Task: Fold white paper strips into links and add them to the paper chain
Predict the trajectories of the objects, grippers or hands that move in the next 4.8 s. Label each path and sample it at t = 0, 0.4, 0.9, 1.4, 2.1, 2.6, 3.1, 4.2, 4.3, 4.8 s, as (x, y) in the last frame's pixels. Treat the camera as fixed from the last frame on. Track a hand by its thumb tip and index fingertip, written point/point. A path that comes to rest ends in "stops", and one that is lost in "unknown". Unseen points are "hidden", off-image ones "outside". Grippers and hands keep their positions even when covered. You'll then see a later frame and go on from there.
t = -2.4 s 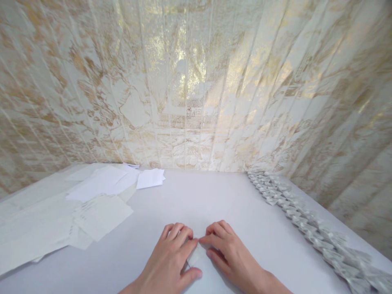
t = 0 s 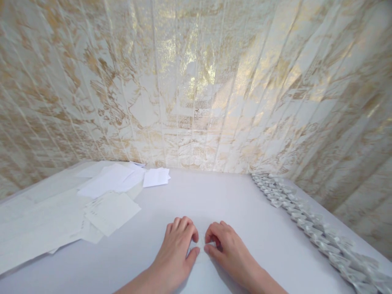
left hand: (191, 250)/(198, 246) (187, 250)/(200, 238) (190, 250)/(199, 243) (197, 257)/(201, 251) (201, 250)/(198, 256) (197, 249)/(198, 254) (195, 245)/(197, 253) (190, 250)/(202, 246) (188, 251)/(202, 246) (199, 251)/(200, 254)
right hand: (213, 246)/(207, 246) (225, 251)/(210, 240) (208, 248)/(207, 245) (208, 249)/(205, 252) (218, 251)/(211, 254) (209, 245)/(214, 250) (208, 242)/(212, 247) (217, 242)/(212, 235) (221, 241)/(213, 236) (208, 250)/(202, 254)

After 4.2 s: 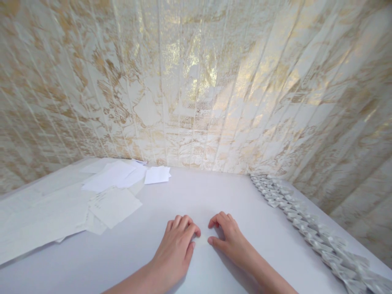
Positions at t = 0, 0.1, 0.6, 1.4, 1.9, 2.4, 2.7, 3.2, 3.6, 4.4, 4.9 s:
small folded white paper: (203, 241) (203, 239) (199, 241) (200, 231) (196, 226) (195, 237) (195, 230) (199, 230) (201, 234) (200, 242) (200, 241)
left hand: (188, 244)/(200, 240) (186, 245)/(200, 240) (197, 245)/(198, 248) (199, 232)/(199, 222) (203, 227)/(202, 235) (199, 232)/(198, 241) (200, 230)/(202, 242) (201, 230)/(200, 247) (203, 236)/(209, 245) (204, 243)/(198, 248) (204, 243)/(199, 245)
right hand: (215, 237)/(210, 230) (218, 237)/(211, 231) (205, 244)/(200, 247) (210, 230)/(208, 237) (195, 238)/(196, 234) (194, 236)/(195, 231) (192, 245)/(195, 236) (201, 232)/(200, 228) (202, 231)/(197, 236) (202, 236)/(197, 229) (200, 236)/(198, 224)

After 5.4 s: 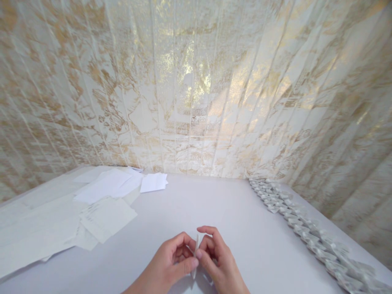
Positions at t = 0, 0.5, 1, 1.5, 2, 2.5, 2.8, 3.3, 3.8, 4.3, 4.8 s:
left hand: (200, 259)/(195, 257) (199, 257)/(196, 254) (197, 247)/(192, 252) (198, 253)/(192, 257) (202, 261)/(193, 260) (200, 261)/(193, 263) (195, 250)/(191, 253) (197, 246)/(193, 258) (203, 269)/(198, 246) (199, 260)/(196, 244) (199, 248)/(200, 261)
right hand: (198, 248)/(196, 233) (198, 247)/(196, 232) (201, 244)/(199, 229) (199, 250)/(197, 240) (198, 250)/(194, 246) (194, 253)/(194, 248) (197, 245)/(195, 248) (195, 247)/(195, 252) (193, 255)/(191, 248) (205, 254)/(186, 253) (207, 251)/(186, 244)

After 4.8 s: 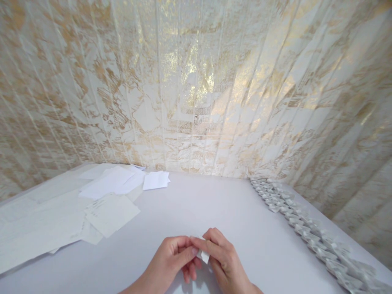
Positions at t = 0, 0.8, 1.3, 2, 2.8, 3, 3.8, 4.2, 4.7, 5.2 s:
small folded white paper: (203, 254) (195, 241) (195, 248) (195, 251) (198, 251) (199, 253) (198, 250) (200, 246) (200, 246) (201, 249)
left hand: (202, 244)/(202, 257) (195, 237)/(190, 250) (196, 243)/(194, 254) (196, 245)/(194, 256) (197, 245)/(194, 255) (196, 245)/(193, 256) (195, 251)/(200, 242) (197, 250)/(192, 254) (196, 248)/(193, 260) (197, 253)/(194, 266)
right hand: (209, 247)/(188, 240) (206, 250)/(196, 231) (199, 247)/(196, 249) (198, 248)/(194, 253) (200, 244)/(199, 251) (203, 240)/(203, 252) (200, 244)/(201, 247) (200, 246)/(200, 242) (200, 249)/(198, 240) (203, 253)/(196, 244)

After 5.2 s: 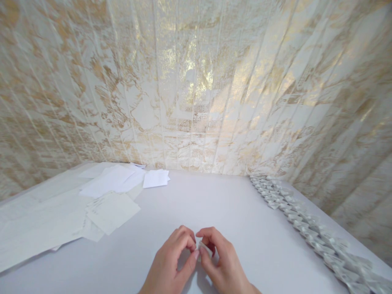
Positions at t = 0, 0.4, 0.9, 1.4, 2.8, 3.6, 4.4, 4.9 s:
small folded white paper: (201, 245) (201, 246) (198, 245) (198, 241) (194, 250) (197, 244) (196, 239) (196, 238)
left hand: (196, 249)/(194, 261) (197, 250)/(194, 263) (203, 248)/(201, 257) (198, 239)/(192, 252) (196, 246)/(188, 256) (197, 238)/(196, 252) (200, 240)/(194, 255) (202, 242)/(194, 259)
right hand: (202, 249)/(196, 240) (204, 250)/(195, 240) (203, 256)/(194, 239) (203, 246)/(200, 238) (201, 251)/(197, 250) (202, 234)/(202, 245) (201, 233)/(205, 247) (204, 233)/(205, 249)

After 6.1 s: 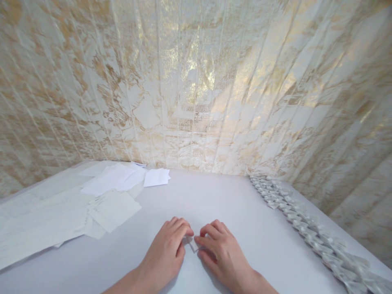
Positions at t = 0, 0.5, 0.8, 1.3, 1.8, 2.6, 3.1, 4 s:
small folded white paper: (193, 243) (195, 246) (195, 247) (196, 248) stops
left hand: (176, 247)/(194, 241) (192, 246)/(192, 246) (192, 241)/(190, 247) (188, 241)/(193, 242) (193, 242)/(197, 240) (194, 246)/(194, 251) (192, 247)/(199, 239) (190, 250)/(196, 248)
right hand: (201, 250)/(194, 247) (200, 244)/(197, 248) (203, 243)/(202, 248) (203, 238)/(202, 241) (206, 242)/(201, 241) (209, 243)/(207, 249) (214, 247)/(207, 245) (203, 256)/(199, 247)

